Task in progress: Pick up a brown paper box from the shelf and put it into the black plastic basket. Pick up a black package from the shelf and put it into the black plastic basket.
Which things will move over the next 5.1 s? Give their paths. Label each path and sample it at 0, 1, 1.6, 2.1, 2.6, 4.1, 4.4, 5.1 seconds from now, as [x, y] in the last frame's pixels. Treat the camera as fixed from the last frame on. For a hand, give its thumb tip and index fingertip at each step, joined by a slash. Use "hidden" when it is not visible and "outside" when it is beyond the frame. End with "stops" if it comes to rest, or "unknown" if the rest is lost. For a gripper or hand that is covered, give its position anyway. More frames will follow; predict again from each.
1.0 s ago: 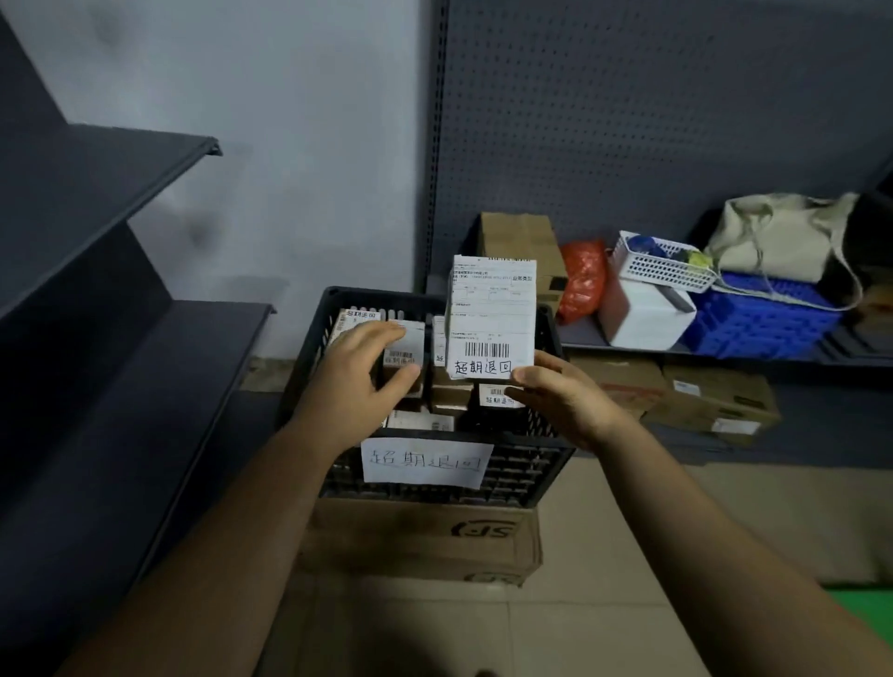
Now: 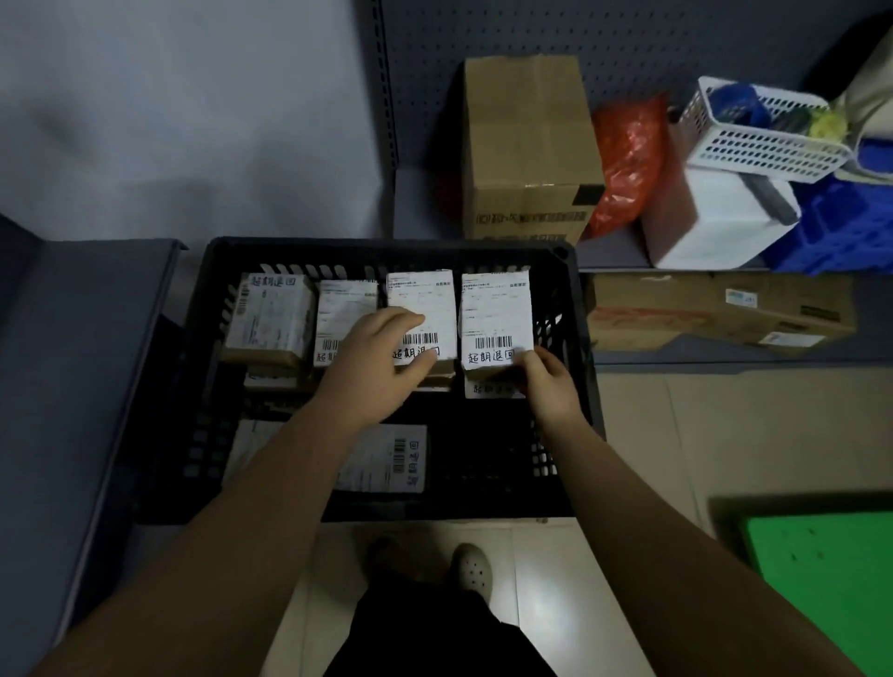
small brown paper box with white label: [497, 322] [487, 323] [532, 467] hidden hidden hidden hidden hidden
left hand: [430, 349]/[422, 313] [404, 350]/[396, 307] [202, 662]/[139, 582] unknown
right hand: [512, 349]/[506, 350] [500, 338]/[524, 305] [314, 580]/[293, 475] unknown

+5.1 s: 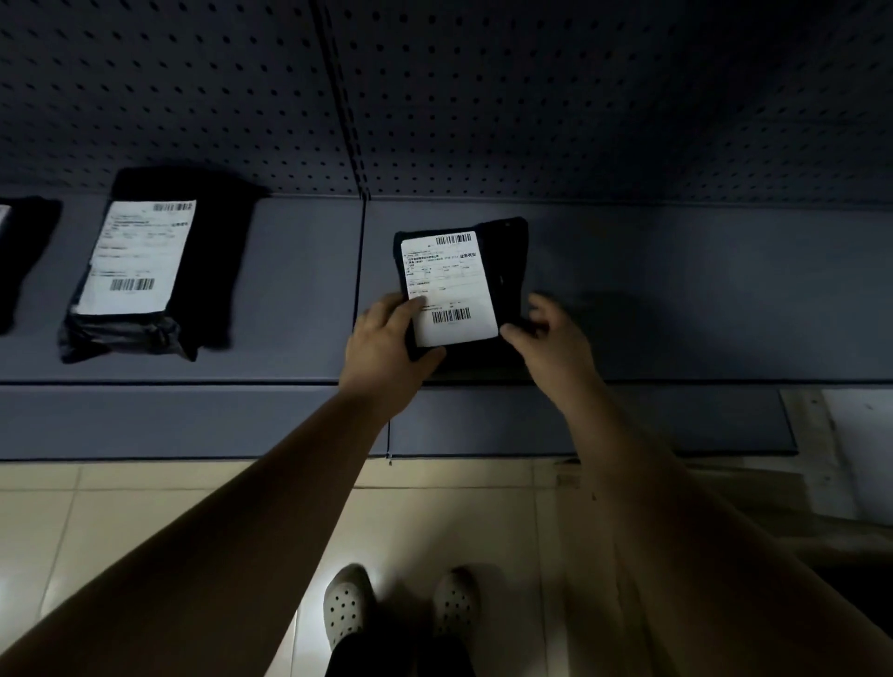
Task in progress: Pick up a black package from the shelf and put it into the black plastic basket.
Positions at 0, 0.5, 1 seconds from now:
left hand: [438, 347]/[416, 293] [420, 364]/[409, 311] [404, 344]/[400, 305]
right hand: [504, 324]/[528, 294] [486, 360]/[493, 325] [474, 340]/[483, 305]

